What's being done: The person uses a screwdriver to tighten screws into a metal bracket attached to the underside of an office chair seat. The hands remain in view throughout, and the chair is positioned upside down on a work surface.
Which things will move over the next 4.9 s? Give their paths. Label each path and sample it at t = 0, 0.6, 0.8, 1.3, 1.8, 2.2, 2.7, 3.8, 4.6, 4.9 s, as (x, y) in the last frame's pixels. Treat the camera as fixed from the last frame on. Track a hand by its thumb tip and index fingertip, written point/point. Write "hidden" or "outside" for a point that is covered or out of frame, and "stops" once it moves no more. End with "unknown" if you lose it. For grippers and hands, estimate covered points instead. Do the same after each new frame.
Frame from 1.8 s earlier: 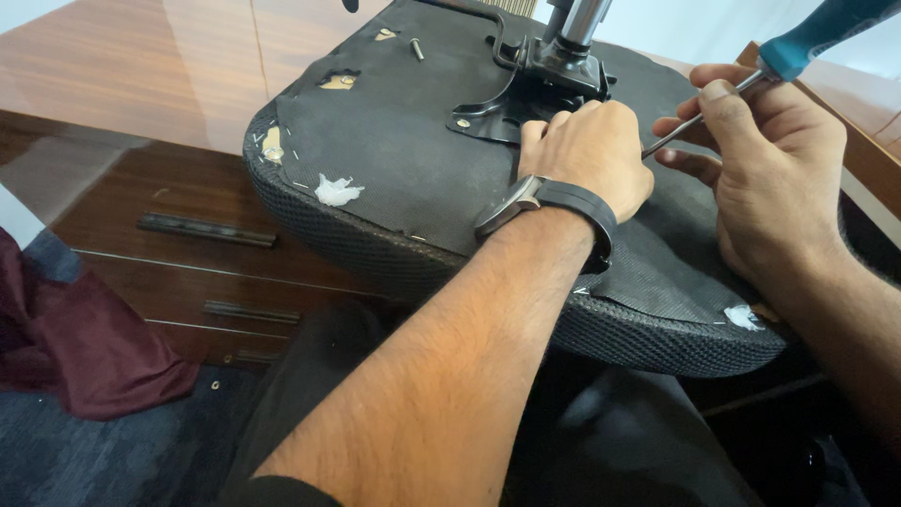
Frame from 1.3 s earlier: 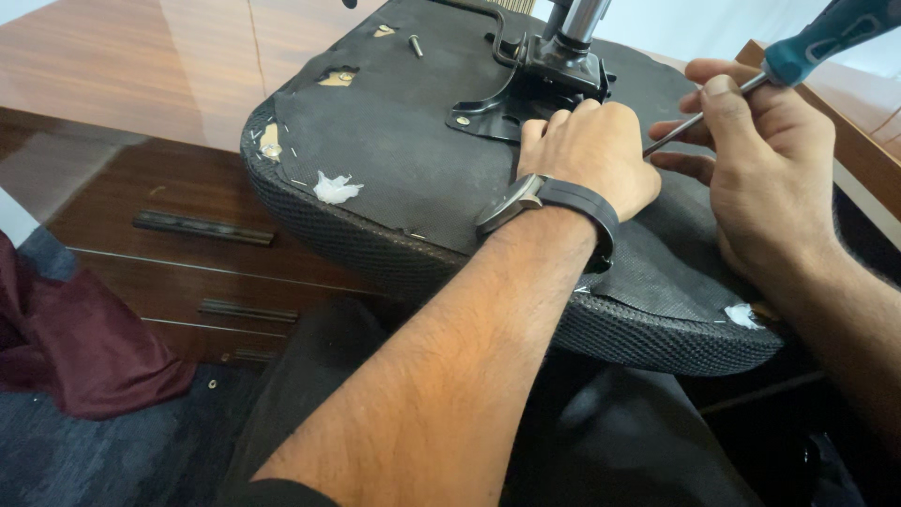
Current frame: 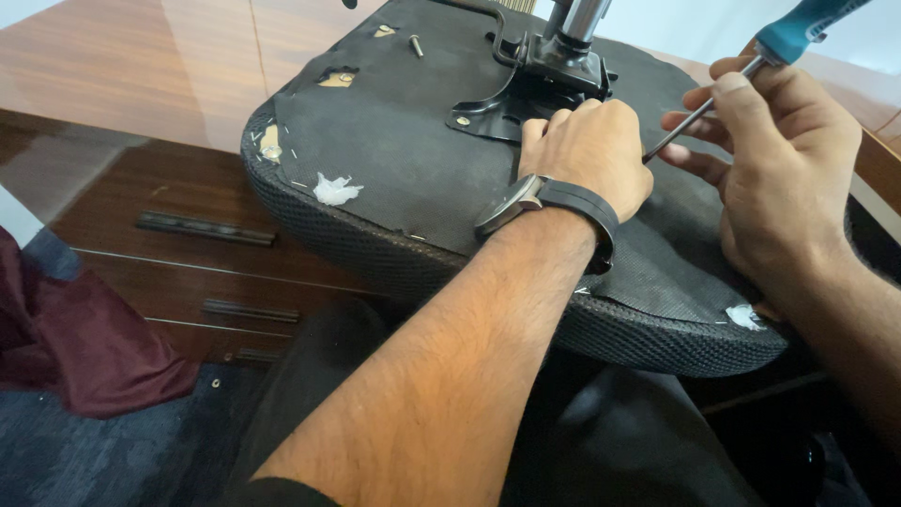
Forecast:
teal-handled screwdriver: (783, 42) (790, 49) (786, 46) (751, 44) (782, 45) (801, 51) (846, 46) (738, 71) (741, 64) (728, 59)
left hand: (641, 178)/(627, 156) (637, 175)/(620, 155) (643, 176)/(620, 154) (643, 174)/(622, 152) (635, 174)/(624, 153) (647, 181)/(622, 156) (644, 130)/(624, 111) (655, 146)/(619, 144) (640, 165)/(626, 158) (644, 164)/(630, 151)
right hand: (730, 91)/(708, 81) (737, 91)/(705, 75) (729, 94)/(711, 73) (716, 89)/(713, 89) (749, 82)/(723, 82) (749, 79)/(729, 75) (780, 67)/(755, 76) (694, 104)/(674, 114) (701, 104)/(675, 106) (698, 106)/(670, 99)

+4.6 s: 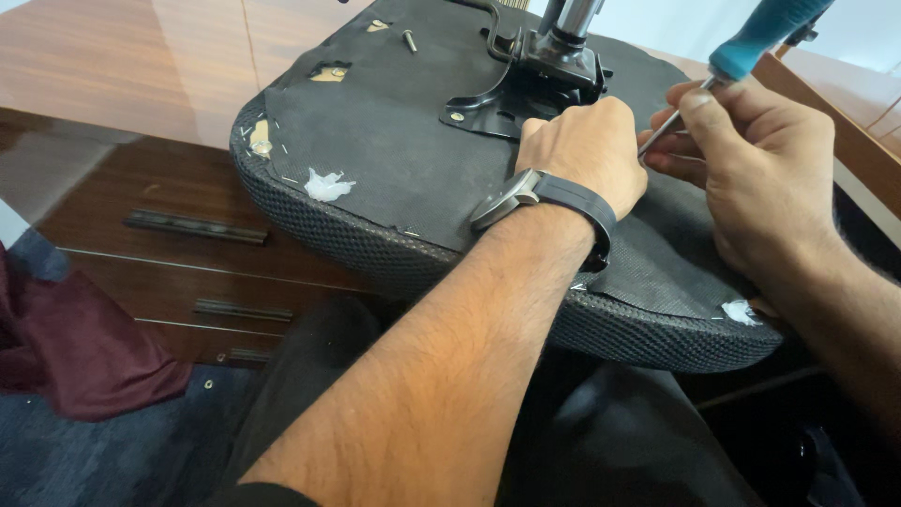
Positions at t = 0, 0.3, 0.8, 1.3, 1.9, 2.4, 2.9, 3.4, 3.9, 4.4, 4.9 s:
teal-handled screwdriver: (735, 59) (722, 54) (734, 54) (730, 58) (713, 56) (727, 64) (732, 64) (712, 55) (719, 62) stops
right hand: (696, 100)/(670, 102) (693, 102)/(664, 95) (693, 96)/(682, 109) (693, 99)/(692, 98) (686, 108)/(669, 102) (685, 111)/(680, 100) (679, 114)/(678, 100) (682, 113)/(661, 109) (685, 111)/(664, 106) (677, 112)/(679, 111) (691, 108)/(671, 113)

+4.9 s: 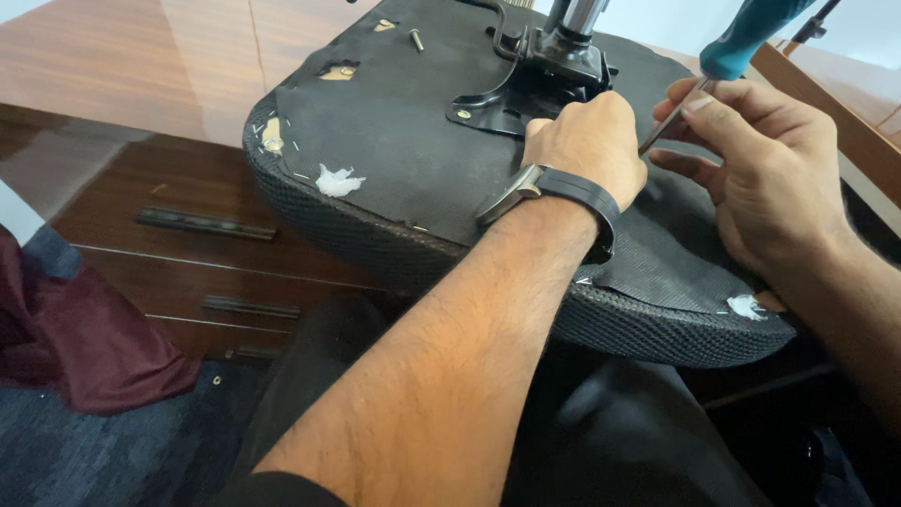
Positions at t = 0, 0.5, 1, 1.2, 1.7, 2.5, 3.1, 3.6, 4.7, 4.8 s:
teal-handled screwdriver: (726, 58) (732, 64) (751, 51) (735, 62) (714, 111) (694, 97) (688, 115) (649, 85) (687, 120) (685, 133)
left hand: (633, 159)/(622, 142) (633, 160)/(621, 146) (620, 144)/(600, 141) (596, 137)/(596, 140) (595, 125)/(593, 126) (605, 131)/(593, 138) (605, 125)/(593, 125) (605, 124)/(596, 121) (619, 136)/(599, 127) (618, 137)/(601, 132)
right hand: (698, 105)/(678, 110) (690, 109)/(675, 101) (697, 95)/(688, 84) (673, 92)/(670, 87) (654, 132)/(654, 116) (646, 119)/(641, 121) (633, 138)/(640, 124) (672, 95)/(712, 50) (748, 132)/(772, 91) (748, 138)/(763, 105)

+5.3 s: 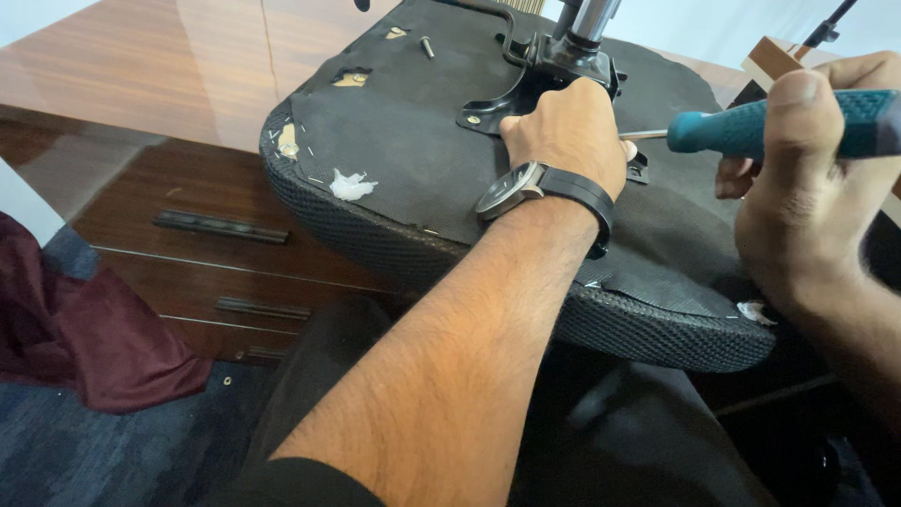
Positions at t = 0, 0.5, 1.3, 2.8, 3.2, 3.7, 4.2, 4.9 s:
teal-handled screwdriver: (697, 134) (701, 108) (683, 135) (804, 97) stops
left hand: (629, 144)/(601, 134) (624, 135)/(605, 128) (626, 151)/(607, 148) (650, 160)/(660, 124) (655, 142)/(656, 116) (649, 146)/(654, 133) (639, 162)/(642, 148) (638, 170)/(635, 160)
right hand: (789, 106)/(790, 113) (792, 134)/(772, 111) (701, 126)/(731, 110) (848, 81)/(774, 118) (844, 79)/(775, 114) (850, 86)/(774, 105) (841, 86)/(768, 112) (844, 89)/(773, 113)

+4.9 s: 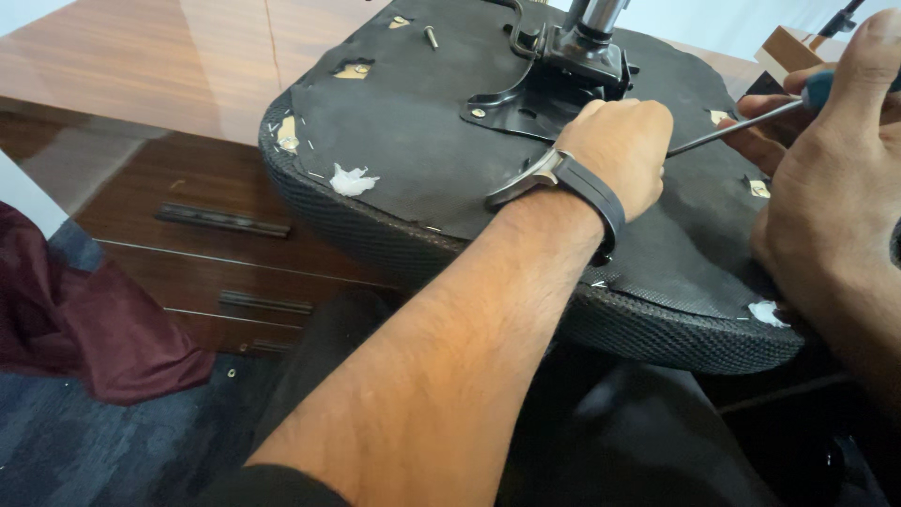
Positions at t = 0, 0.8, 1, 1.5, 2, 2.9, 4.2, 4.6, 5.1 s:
teal-handled screwdriver: (819, 90) (839, 81) (833, 78) (818, 36) (826, 39) (834, 48) (787, 30) (781, 28) (763, 24)
left hand: (649, 165)/(646, 154) (658, 163)/(651, 148) (646, 163)/(656, 150) (657, 157)/(642, 134) (648, 156)/(646, 129) (658, 150)/(661, 147) (665, 139)/(657, 134) (664, 143)/(663, 136) (666, 138)/(657, 125)
right hand: (869, 80)/(791, 106) (878, 88)/(801, 100) (876, 78)/(793, 94) (766, 50)/(764, 24) (751, 80)/(709, 113) (740, 95)/(709, 107) (696, 101)/(684, 110) (703, 112)/(691, 108) (689, 110)/(691, 111)

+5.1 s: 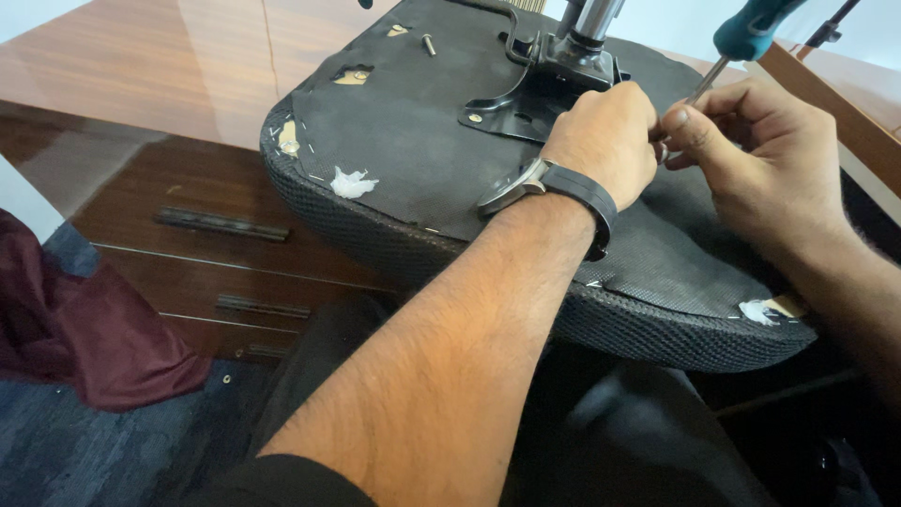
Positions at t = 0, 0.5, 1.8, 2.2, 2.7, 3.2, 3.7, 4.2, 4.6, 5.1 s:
teal-handled screwdriver: (743, 37) (754, 27) (712, 92) (773, 64) (807, 49) (800, 56) (792, 49) (773, 61) (771, 50) (773, 64)
left hand: (655, 144)/(646, 132) (653, 150)/(642, 134) (655, 155)/(646, 134) (647, 159)/(648, 133) (635, 163)/(637, 122) (636, 159)/(638, 101) (638, 158)/(645, 102) (667, 152)/(658, 147) stops
right hand: (675, 118)/(677, 118) (695, 99)/(680, 96) (666, 134)/(669, 123) (693, 104)/(692, 114) (724, 91)/(713, 111) (718, 99)/(710, 109) (708, 100)/(701, 110) (679, 103)/(695, 133) (698, 106)/(683, 105) (685, 115)/(694, 119)

